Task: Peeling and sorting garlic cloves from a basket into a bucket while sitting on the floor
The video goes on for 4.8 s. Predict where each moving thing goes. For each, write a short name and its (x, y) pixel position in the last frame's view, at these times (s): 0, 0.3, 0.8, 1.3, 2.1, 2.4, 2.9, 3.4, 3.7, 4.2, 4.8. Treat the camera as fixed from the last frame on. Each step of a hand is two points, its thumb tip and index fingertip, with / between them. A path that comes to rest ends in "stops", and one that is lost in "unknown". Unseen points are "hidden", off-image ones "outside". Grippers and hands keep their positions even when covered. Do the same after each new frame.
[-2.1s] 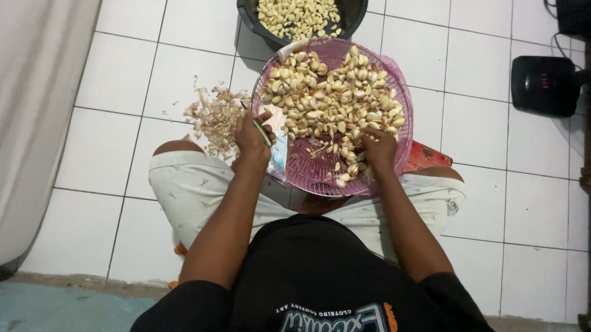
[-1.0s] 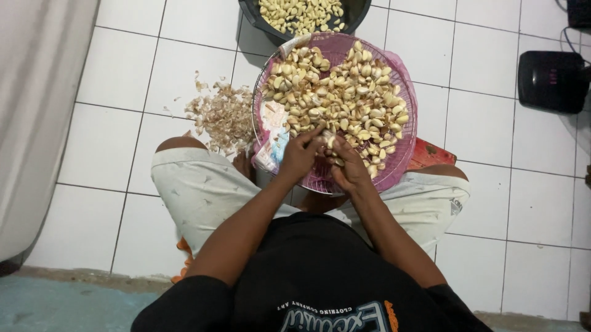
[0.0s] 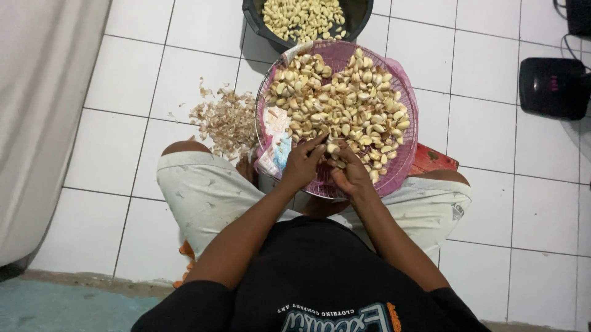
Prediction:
handful of garlic cloves: (335, 155) (338, 157) (339, 153) (347, 160) hidden hidden (339, 159) (337, 156) (336, 154) (337, 157) (345, 157)
left hand: (323, 148)/(327, 134) (325, 154)/(324, 133) (324, 156)/(331, 145) (293, 131)/(297, 121) (285, 123)/(279, 116) (300, 131)/(295, 120) (323, 145)/(325, 139) (324, 153)/(334, 142) (323, 154)/(335, 144) (321, 152)/(330, 142) (319, 154)/(319, 157)
right hand: (335, 151)/(338, 143) (338, 150)/(338, 142) (336, 153)/(340, 144) (355, 144)/(345, 143) (332, 150)/(330, 147) (327, 150)/(329, 147) (339, 150)/(338, 153) (334, 147)/(338, 143) (335, 146)/(340, 143) (341, 143)/(339, 142) (358, 142)/(343, 136)

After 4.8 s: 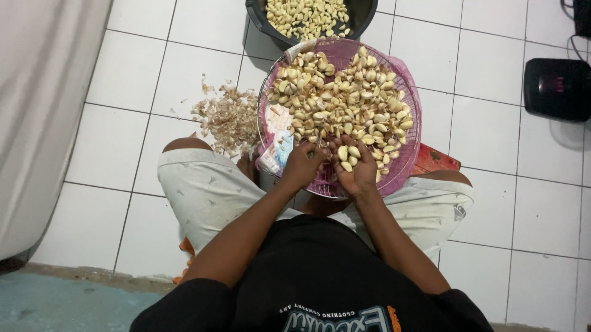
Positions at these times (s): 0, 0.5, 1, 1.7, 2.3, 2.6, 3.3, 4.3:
small green-handled knife: (313, 152) (325, 153) (326, 155) (311, 144) hidden hidden (308, 161) (287, 132)
handful of garlic cloves: (348, 157) (344, 157) (339, 161) (335, 158) (336, 162) (335, 161) (320, 155) hidden
left hand: (322, 154)/(322, 157) (333, 151)/(334, 141) (330, 158)/(336, 149) (320, 144)/(316, 140) (317, 157)/(325, 148) (318, 153)/(323, 141) (311, 139)/(316, 142) (296, 122)/(299, 128)
right hand: (362, 142)/(346, 136) (357, 139)/(339, 129) (344, 131)/(326, 134) (343, 143)/(333, 134) (349, 146)/(337, 145) (343, 145)/(333, 144) (336, 144)/(317, 146) (324, 155)/(328, 146)

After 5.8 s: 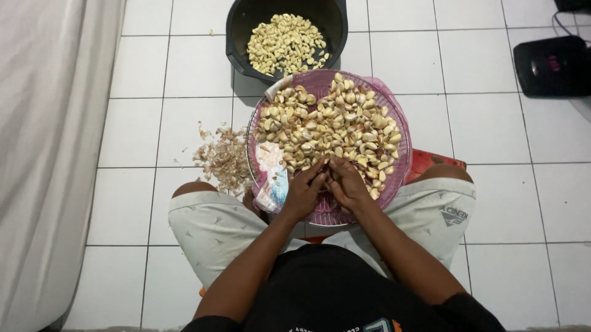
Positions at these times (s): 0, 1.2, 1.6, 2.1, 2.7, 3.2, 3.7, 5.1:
small green-handled knife: (316, 175) (314, 169) (309, 167) (312, 177) (310, 183) (283, 176) (247, 168) (304, 175)
left hand: (323, 178)/(326, 159) (314, 170)/(316, 159) (315, 173)/(313, 160) (309, 169)/(316, 162) (310, 169)/(316, 163) (271, 157)/(274, 148) (231, 161)/(228, 157) (309, 177)/(313, 163)
right hand: (331, 159)/(332, 160) (326, 166)/(320, 155) (325, 166)/(321, 154) (328, 164)/(324, 157) (322, 168)/(320, 150) (326, 171)/(325, 156) (329, 164)/(326, 156) (324, 168)/(322, 162)

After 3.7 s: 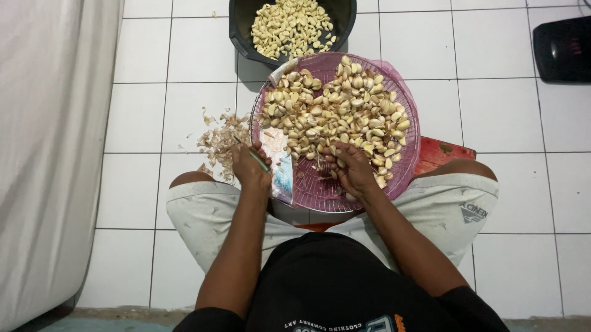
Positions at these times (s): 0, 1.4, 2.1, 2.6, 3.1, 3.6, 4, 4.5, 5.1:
small green-handled knife: (254, 154) (311, 162) (312, 166) (312, 162) (311, 162) (312, 161) (313, 161) (312, 158) (316, 163)
handful of garlic cloves: (338, 159) (333, 158) (333, 160) (329, 161) (326, 157) (327, 158) (331, 160) (329, 157) (326, 157)
left hand: (238, 147)/(235, 142) (317, 164)/(322, 150) (322, 172)/(326, 156) (320, 171)/(320, 154) stops
right hand: (337, 151)/(335, 143) (333, 155)/(330, 149) (328, 159)/(328, 152) (327, 165)/(323, 152) (330, 159)/(324, 147) (331, 158)/(327, 148) (334, 151)/(329, 147) (331, 156)/(327, 143) (328, 154)/(326, 145)

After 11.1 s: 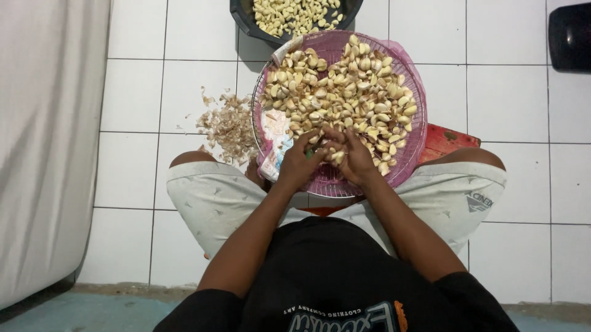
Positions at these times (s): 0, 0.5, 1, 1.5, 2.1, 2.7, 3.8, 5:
small green-handled knife: (312, 151) (322, 156) (301, 138) (235, 128) (239, 123) (318, 144) (313, 139) (302, 159)
handful of garlic cloves: (336, 155) (329, 149) (321, 143) (330, 140) (335, 141) (330, 136) (332, 137) (312, 154)
left hand: (328, 152)/(320, 132) (329, 162)/(330, 148) (313, 138)/(313, 137) (251, 116)/(219, 125) (248, 121)/(212, 115) (325, 149)/(326, 126) (317, 143)/(319, 123) (308, 142)/(306, 142)
right hand: (351, 124)/(326, 126) (337, 128)/(318, 118) (329, 146)/(318, 134) (333, 139)/(330, 127) (339, 132)/(334, 126) (331, 136)/(331, 127) (340, 137)/(332, 122) (317, 147)/(311, 132)

